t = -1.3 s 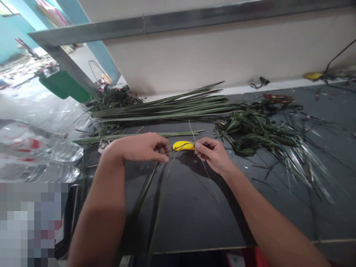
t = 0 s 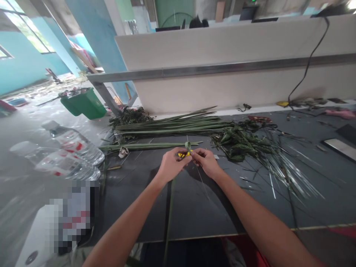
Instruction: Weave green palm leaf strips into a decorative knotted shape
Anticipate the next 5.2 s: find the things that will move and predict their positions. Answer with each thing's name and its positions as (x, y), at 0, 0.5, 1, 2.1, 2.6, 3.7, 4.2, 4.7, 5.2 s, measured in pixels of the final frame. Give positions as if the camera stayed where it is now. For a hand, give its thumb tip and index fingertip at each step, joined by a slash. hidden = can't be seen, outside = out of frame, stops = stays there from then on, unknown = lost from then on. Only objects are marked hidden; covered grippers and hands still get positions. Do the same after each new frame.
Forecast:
split green palm leaf with thin midrib: (189, 150) (183, 150) (181, 150) (179, 151) (180, 151) (187, 158) (188, 157) (189, 156) (185, 159)
left hand: (191, 157)/(188, 154) (187, 150)/(182, 149) (184, 150)/(180, 147) (182, 149)/(177, 145) (181, 149)/(178, 143) (188, 162)/(182, 150) (189, 177)/(187, 168) unknown
right hand: (191, 154)/(192, 156) (188, 154)/(190, 159) (187, 156)/(190, 160) (187, 160)/(190, 163) (187, 159)/(190, 163) (190, 154)/(192, 158) (190, 153)/(192, 157) (190, 154)/(192, 157) (186, 158)/(189, 162)

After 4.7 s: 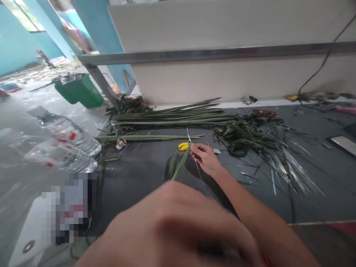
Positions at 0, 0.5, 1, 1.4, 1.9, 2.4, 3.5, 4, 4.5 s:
split green palm leaf with thin midrib: (189, 149) (185, 153) (184, 155) (185, 151) (186, 153) (185, 153) (188, 150) stops
right hand: (190, 147)/(192, 151) (186, 151)/(189, 155) (184, 154)/(188, 158) (186, 151)/(189, 155) (186, 150)/(189, 154) (186, 151)/(187, 155) (189, 146)/(191, 150) stops

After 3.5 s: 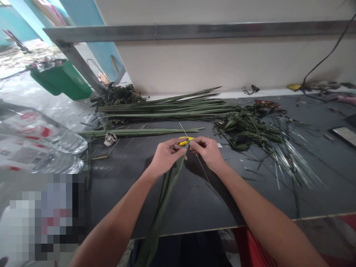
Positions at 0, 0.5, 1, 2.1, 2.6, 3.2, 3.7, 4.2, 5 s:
split green palm leaf with thin midrib: (187, 146) (189, 145) (188, 146) (179, 142) (188, 139) (192, 141) (187, 144) (190, 145) (186, 146)
left hand: (188, 150)/(187, 140) (188, 152)/(188, 139) (187, 153)/(190, 142) (171, 129)/(159, 118) (115, 98)/(124, 103) (58, 90)/(50, 85) (150, 135)/(149, 134) (171, 140)/(175, 141) (171, 140)/(170, 143)

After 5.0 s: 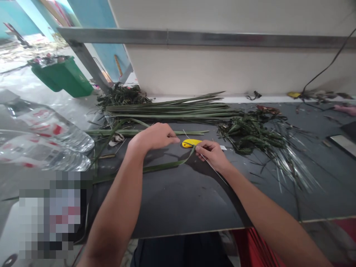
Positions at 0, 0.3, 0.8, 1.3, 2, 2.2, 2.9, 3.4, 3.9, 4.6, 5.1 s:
split green palm leaf with thin midrib: (194, 148) (193, 147) (194, 148) (195, 148) (199, 139) stops
left hand: (179, 141)/(178, 144) (181, 138)/(180, 140) (179, 134)/(180, 134) (175, 141)/(180, 141) (164, 127)/(165, 127) (176, 133)/(173, 133) (194, 138)/(191, 133) (195, 138)/(193, 139) (199, 139)/(195, 140) (200, 132)/(199, 131) (198, 124)/(196, 125)
right hand: (195, 148)/(197, 151) (196, 148)/(198, 151) (196, 149)/(198, 151) (196, 147)/(198, 150) (201, 140)/(201, 144) (203, 138)/(202, 142) stops

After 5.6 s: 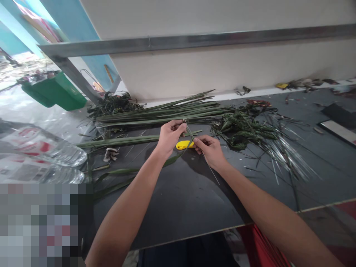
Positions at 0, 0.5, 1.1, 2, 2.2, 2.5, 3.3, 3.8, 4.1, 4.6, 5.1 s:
left hand: (188, 125)/(186, 126) (188, 124)/(186, 126) (187, 124)/(185, 124) (188, 128)/(187, 123) (189, 130)/(188, 125) (192, 136)/(191, 133) (190, 139)/(186, 136) (190, 139)/(187, 139) (190, 141)/(188, 138) (189, 145)/(190, 137) (187, 150)/(193, 137)

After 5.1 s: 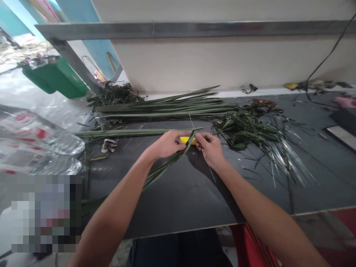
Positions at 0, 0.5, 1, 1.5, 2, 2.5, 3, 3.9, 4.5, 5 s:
split green palm leaf with thin midrib: (192, 137) (188, 139) (188, 141) (187, 143) (188, 145) (188, 145) (188, 144) (186, 146) (186, 148) (183, 149)
left hand: (185, 146)/(192, 133) (184, 145)/(187, 135) (184, 151)/(189, 135) (184, 151)/(187, 137) (184, 153)/(188, 139) (185, 156)/(189, 139) (183, 150)/(187, 143) (173, 174)/(171, 182) (147, 230)/(144, 242) (121, 266)/outside
right hand: (195, 134)/(195, 138) (191, 137)/(191, 140) (190, 137)/(190, 141) (190, 139)/(190, 142) (189, 140)/(190, 143) (190, 141)/(191, 144) (191, 140)/(191, 144) (189, 141)/(190, 144) (188, 141)/(189, 144) (186, 144)/(187, 145)

